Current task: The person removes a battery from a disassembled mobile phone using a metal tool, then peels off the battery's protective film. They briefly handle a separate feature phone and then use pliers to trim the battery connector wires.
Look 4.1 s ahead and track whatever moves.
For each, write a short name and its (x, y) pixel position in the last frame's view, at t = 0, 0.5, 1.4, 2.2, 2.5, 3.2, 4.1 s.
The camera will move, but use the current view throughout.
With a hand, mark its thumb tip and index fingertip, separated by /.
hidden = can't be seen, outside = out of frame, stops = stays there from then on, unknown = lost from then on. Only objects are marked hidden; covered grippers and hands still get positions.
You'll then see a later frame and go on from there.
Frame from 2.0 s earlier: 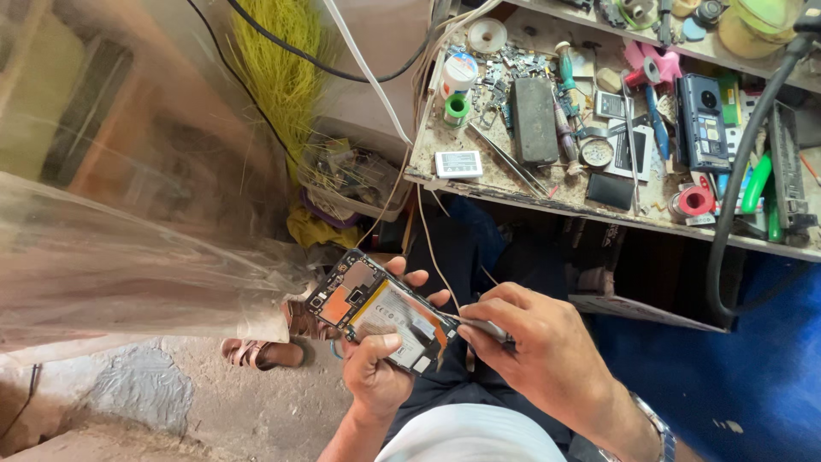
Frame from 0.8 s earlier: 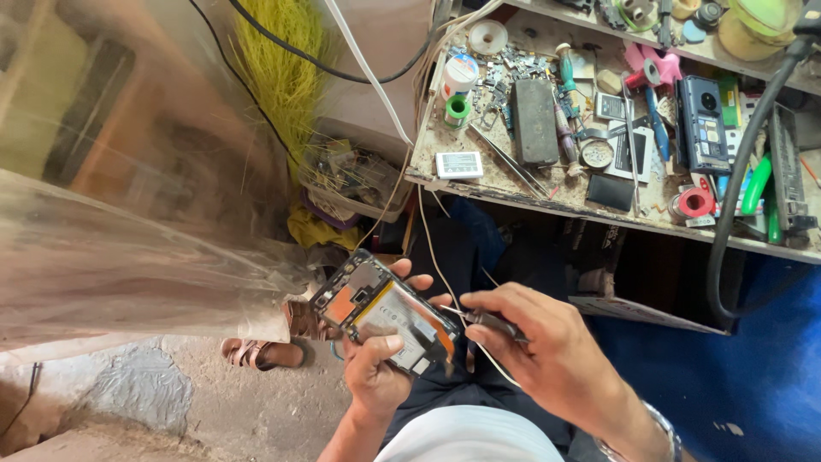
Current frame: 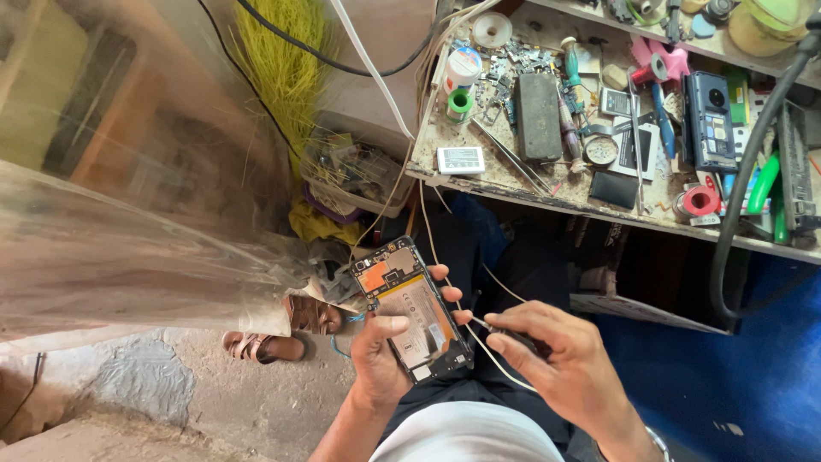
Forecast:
disassembled smartphone with orange ribbon cable: (410, 309) (411, 312) (409, 315) (406, 313) (406, 311) (402, 311) (395, 320)
silver precision screwdriver: (511, 336) (503, 347) (505, 348) (506, 347) (507, 349) (498, 345) (488, 353)
left hand: (398, 323)/(431, 267) (411, 336)/(427, 267) (413, 345)/(429, 272) (402, 338)/(418, 267) (404, 338)/(416, 262) (405, 340)/(411, 263) (405, 353)/(408, 272)
right hand: (492, 341)/(491, 319) (482, 349)/(484, 326) (481, 351)/(483, 327) (483, 350)/(481, 330) (484, 352)/(488, 329) (478, 347)/(481, 323) (479, 355)/(476, 321)

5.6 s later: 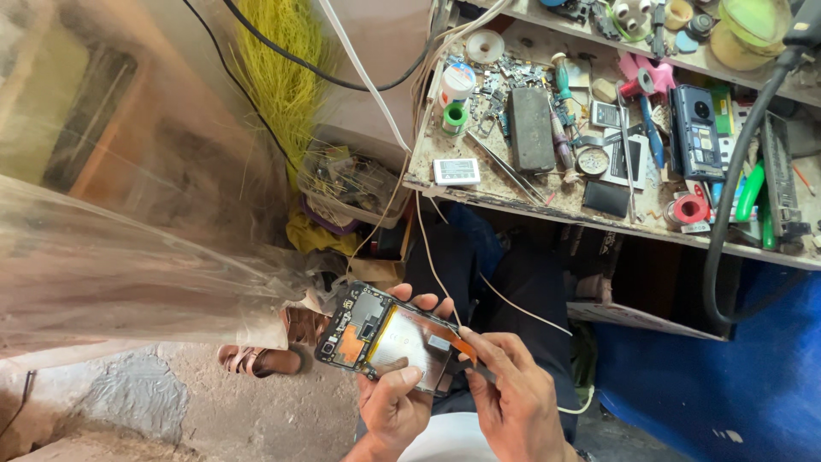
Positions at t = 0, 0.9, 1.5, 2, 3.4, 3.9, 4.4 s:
disassembled smartphone with orange ribbon cable: (389, 336) (402, 315) (429, 330) (449, 339) (453, 331) (444, 330) (440, 328)
silver precision screwdriver: (480, 359) (499, 343) (489, 321) (491, 311) (494, 398) (536, 391) (524, 384)
left hand: (410, 376)/(400, 291) (394, 329)/(409, 266) (404, 320)/(450, 286) (392, 301)/(470, 305) (451, 328)/(471, 305) (471, 376)/(464, 314) (469, 371)/(460, 312)
right hand: (470, 366)/(469, 326) (483, 346)/(479, 326) (462, 336)/(458, 290) (467, 334)/(478, 312) (481, 409)/(472, 378) (522, 400)/(526, 367) (504, 385)/(509, 362)

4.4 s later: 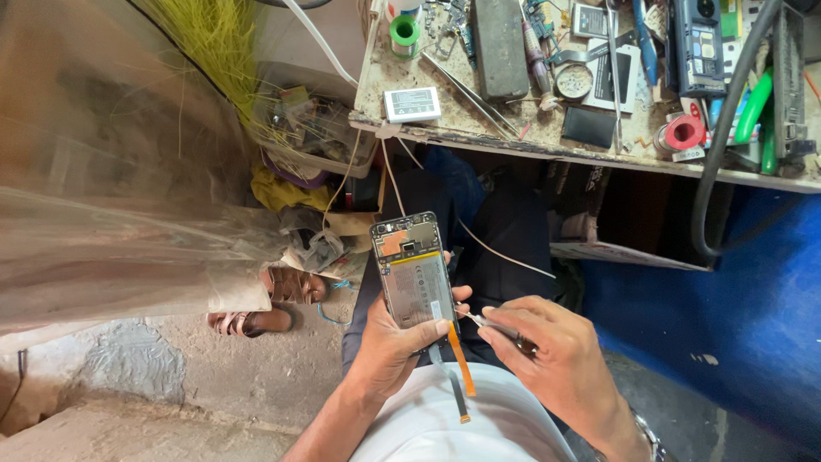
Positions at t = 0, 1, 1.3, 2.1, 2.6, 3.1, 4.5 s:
silver precision screwdriver: (505, 331) (497, 328) (498, 329) (495, 329) (494, 328) (483, 320) (492, 327)

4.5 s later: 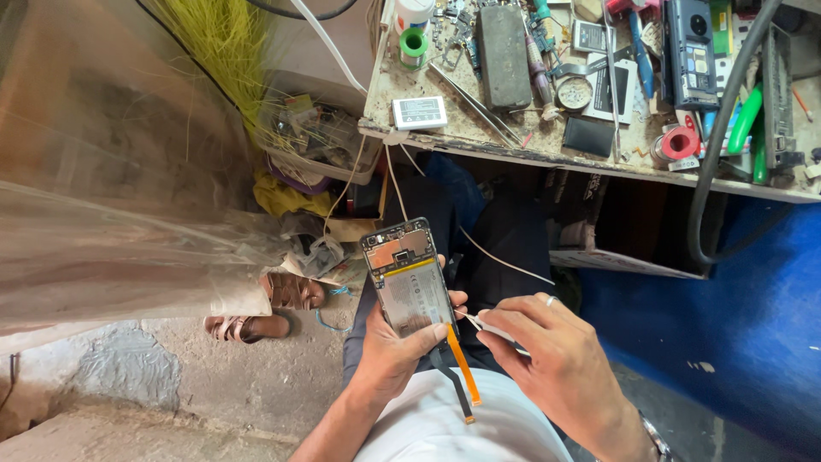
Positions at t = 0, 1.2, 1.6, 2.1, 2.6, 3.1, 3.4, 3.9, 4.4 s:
disassembled smartphone with orange ribbon cable: (410, 285) (452, 178) (444, 166) (447, 168) (444, 176) (441, 177) (440, 180) (440, 186) (445, 185)
silver precision screwdriver: (498, 334) (582, 84) (570, 60) stops
long metal tweezers: (476, 104) (476, 104) (476, 104) (469, 95) (548, 94) (572, 234) (566, 239) (558, 241) (542, 227)
left hand: (446, 328)/(432, 265) (500, 225)/(474, 161) (491, 207)/(466, 153) (494, 214)/(471, 159) (488, 223)/(468, 161) (488, 224)/(463, 159) (490, 230)/(464, 161) (491, 238)/(463, 165) (493, 233)/(470, 166)
right hand: (484, 341)/(488, 320) (574, 68)/(593, 58) (505, 108)/(514, 89) (485, 112)/(491, 91) (560, 68)/(549, 83) (554, 230)/(556, 215) (546, 237)/(551, 222) (538, 235)/(542, 224) (539, 221)/(531, 219)

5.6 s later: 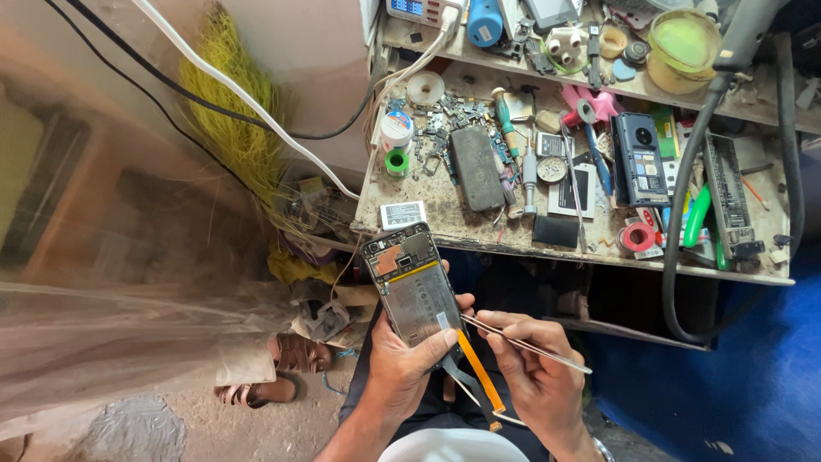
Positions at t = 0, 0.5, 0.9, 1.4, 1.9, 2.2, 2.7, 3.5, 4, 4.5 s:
long metal tweezers: (526, 345) (526, 345) (527, 324) (530, 335) (533, 335) (533, 336) (531, 343) (531, 332) (532, 344) (533, 341)
right hand: (495, 341)/(508, 326) (494, 342)/(506, 327) (507, 327)/(513, 315) (503, 338)/(512, 321) (508, 339)/(515, 322) (507, 340)/(516, 324) (502, 342)/(515, 327) (508, 335)/(517, 323) (505, 346)/(515, 330) (507, 345)/(516, 328)

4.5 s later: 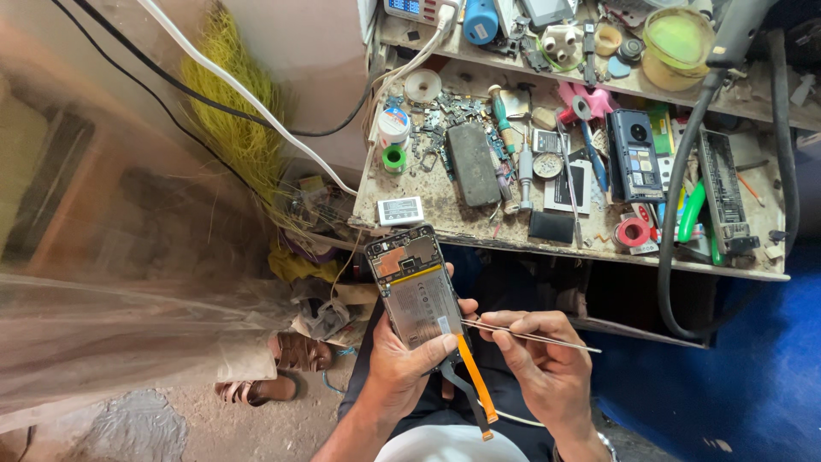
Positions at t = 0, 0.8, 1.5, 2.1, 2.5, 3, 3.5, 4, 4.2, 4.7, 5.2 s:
disassembled smartphone with orange ribbon cable: (416, 293) (418, 294) (421, 295) (421, 295) (420, 294) (420, 290) (382, 262) (355, 272) (354, 273) (381, 281) (405, 297)
long metal tweezers: (530, 336) (533, 330) (532, 318) (534, 332) (534, 333) (537, 324) (510, 204) (455, 153) (460, 147) (484, 152) (488, 161)
left hand: (454, 340)/(439, 273) (456, 340)/(441, 272) (455, 343)/(444, 275) (456, 343)/(445, 275) (454, 342)/(444, 274) (451, 338)/(443, 270) (419, 297)/(403, 241) (397, 307)/(374, 249) (397, 307)/(374, 251) (418, 320)/(405, 256) (424, 330)/(419, 293)
right hand: (504, 340)/(513, 324) (506, 334)/(515, 320) (510, 322)/(517, 312) (507, 339)/(514, 320) (508, 337)/(516, 321) (514, 328)/(521, 317) (485, 205)/(491, 197) (437, 161)/(439, 157) (446, 148)/(447, 150) (478, 165)/(495, 144) (424, 313)/(430, 272)

